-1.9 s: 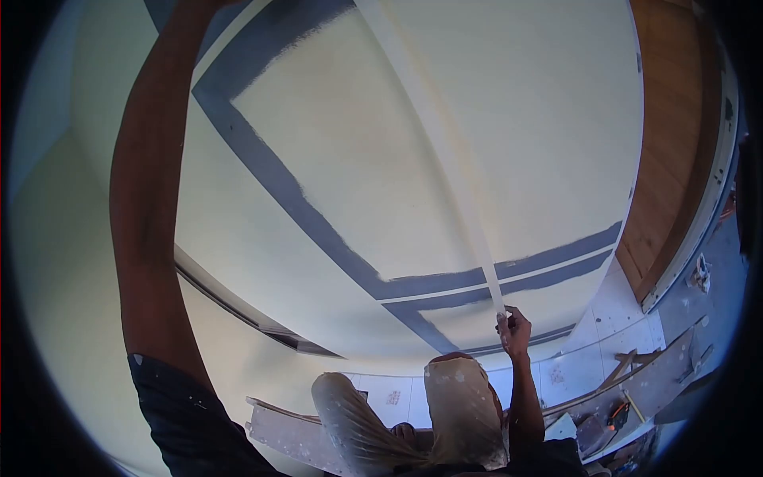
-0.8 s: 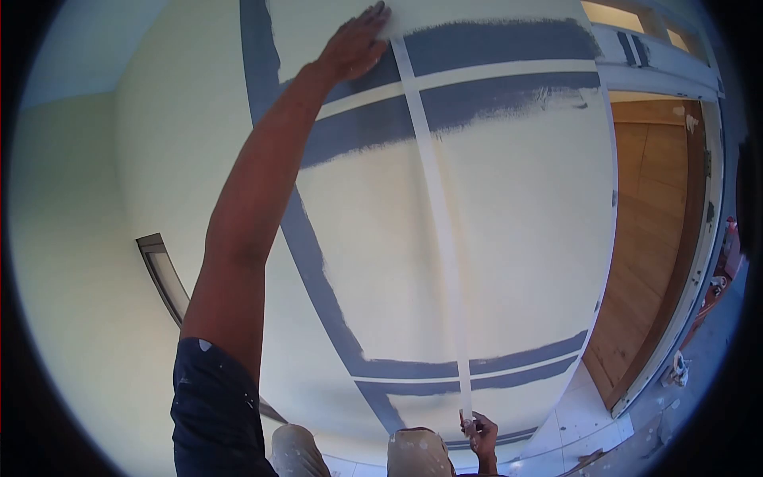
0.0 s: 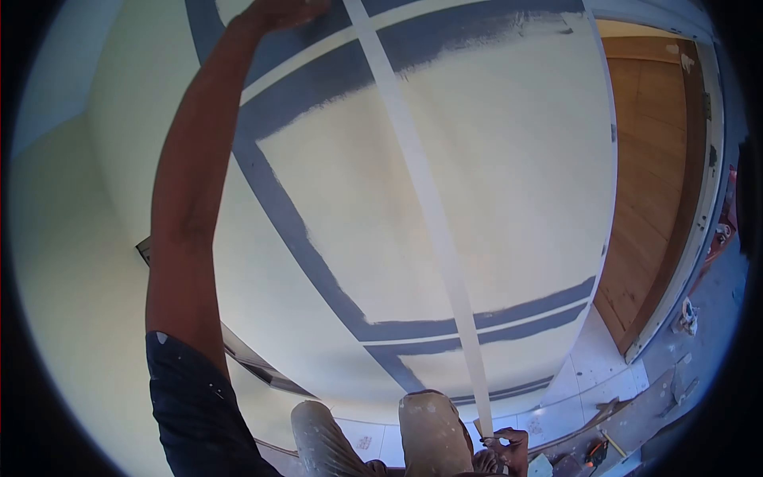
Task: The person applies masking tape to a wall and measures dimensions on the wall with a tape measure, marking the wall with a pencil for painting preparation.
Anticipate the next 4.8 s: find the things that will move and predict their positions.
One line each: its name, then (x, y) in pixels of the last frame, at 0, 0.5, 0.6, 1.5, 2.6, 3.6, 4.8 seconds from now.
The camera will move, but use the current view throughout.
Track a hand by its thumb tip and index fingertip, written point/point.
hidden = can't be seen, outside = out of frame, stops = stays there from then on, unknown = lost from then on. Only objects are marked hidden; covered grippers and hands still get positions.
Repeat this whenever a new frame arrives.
masking tape roll with red core: (486, 439) (485, 447) (486, 446) (495, 385) (478, 370) (476, 359) (476, 361)
left hand: outside outside outside outside outside (353, 5)/outside outside
right hand: (491, 444)/(492, 436) (489, 446)/(487, 449) (495, 447)/(494, 447) (497, 382)/(493, 385) (474, 358)/(473, 361) (474, 343)/(475, 347) (475, 344)/(476, 348)

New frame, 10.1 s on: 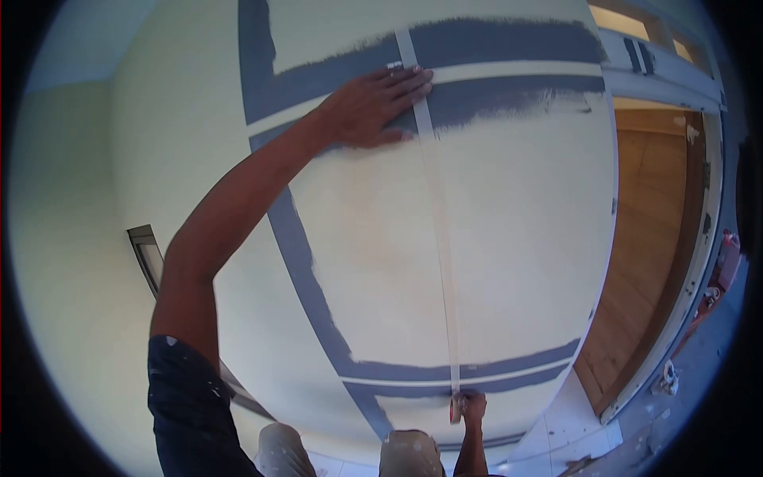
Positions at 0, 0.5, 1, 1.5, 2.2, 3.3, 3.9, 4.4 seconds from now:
black and orange tape measure: outside outside outside outside outside outside hidden (474, 433)
left hand: (410, 134)/(427, 82) (423, 348)/(446, 313) (426, 374)/(456, 358) (436, 151)/(436, 95) (436, 291)/(451, 243) (428, 387)/(451, 372) (412, 416)/(413, 408) (469, 425)/(473, 415)
right hand: (456, 394)/(460, 395) (455, 393)/(458, 394) (458, 395)/(459, 392) (453, 392)/(459, 393) (453, 391)/(455, 395) outside unknown

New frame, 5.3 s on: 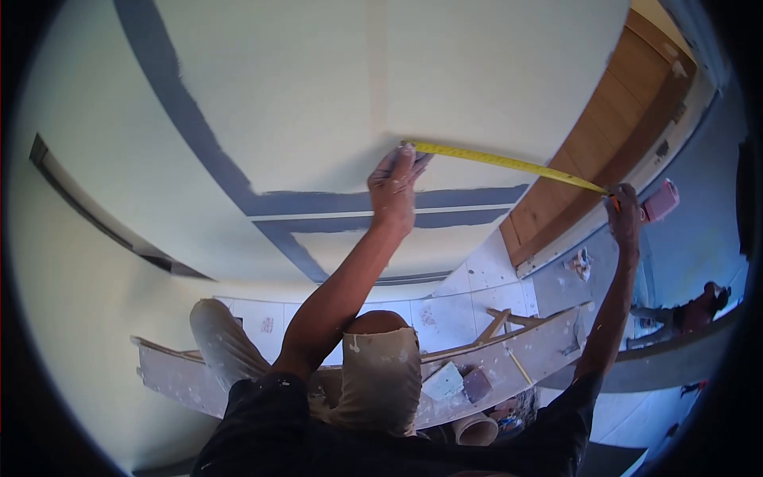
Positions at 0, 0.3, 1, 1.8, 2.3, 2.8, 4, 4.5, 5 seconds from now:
black and orange tape measure: (616, 199) (610, 167) (599, 156) (593, 149) (593, 156) (502, 167) (479, 163) stops
left hand: (404, 147)/(412, 145) (402, 139)/(406, 137) (390, 136)/(394, 134) (387, 135)/(389, 132) (378, 145)/(381, 140) (210, 188)/(218, 183) (211, 179)/(222, 174) stops
right hand: (608, 198)/(612, 191) (606, 165)/(607, 161) (592, 154)/(595, 150) (587, 147)/(588, 141) (588, 155)/(590, 149) (497, 166)/(500, 158) (473, 159)/(478, 150) stops

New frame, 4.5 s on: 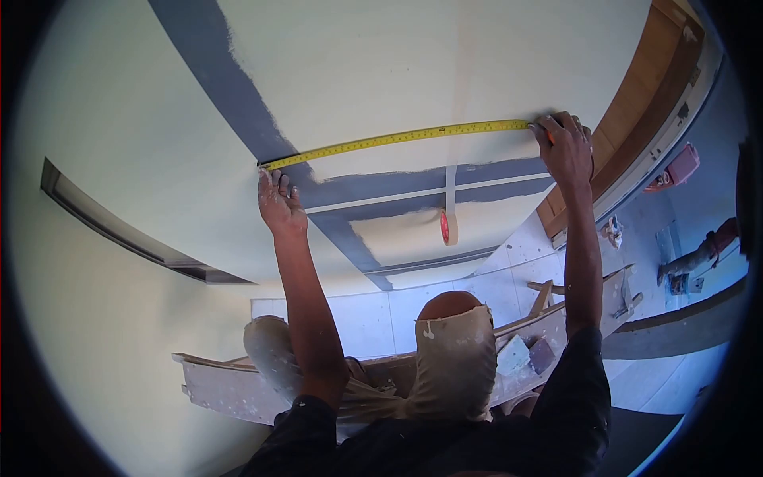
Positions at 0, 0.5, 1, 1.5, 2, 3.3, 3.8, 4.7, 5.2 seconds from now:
black and orange tape measure: (545, 131) (546, 131) (545, 130) (545, 130) (545, 130) (545, 130) (545, 129) (547, 130) (505, 228)
left hand: (259, 171)/(265, 166) (258, 172)/(266, 168) (258, 170)/(266, 169) (259, 170)/(266, 168) (258, 171)/(266, 167) (259, 171)/(266, 168) (258, 172)/(265, 168) (259, 172)/(266, 168) (478, 179)/(479, 139)
right hand: (538, 128)/(545, 120) (540, 129)/(544, 123) (539, 129)/(542, 123) (538, 129)/(542, 123) (539, 130)/(543, 124) (538, 130)/(542, 124) (540, 131)/(542, 124) (541, 131)/(544, 124) (501, 219)/(495, 219)

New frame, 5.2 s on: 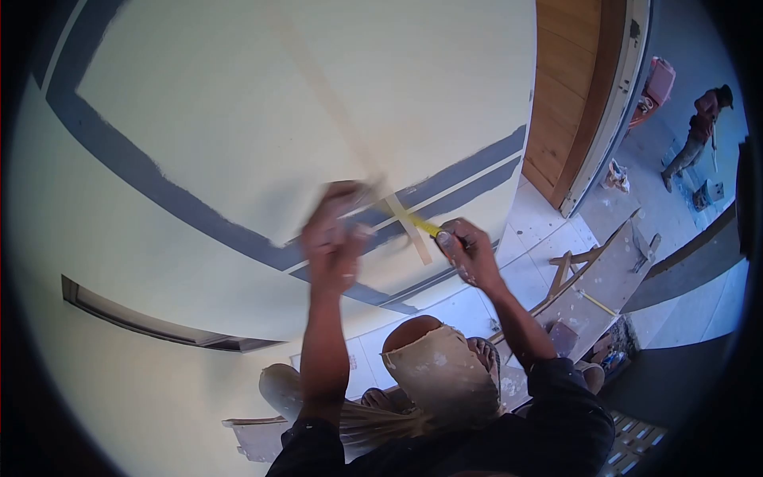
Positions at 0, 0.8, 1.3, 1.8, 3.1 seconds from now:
black and orange tape measure: (451, 241) (433, 185) (346, 229) (319, 230) (319, 225)
left hand: (349, 227)/(350, 186) (448, 193)/(419, 193) (365, 228)/(346, 235) (337, 217)/(322, 236) (332, 209)/(315, 232)
right hand: (443, 234)/(439, 235) (459, 158)/(439, 161) (437, 155)/(432, 165) (430, 150)/(430, 164) (430, 147)/(428, 162)

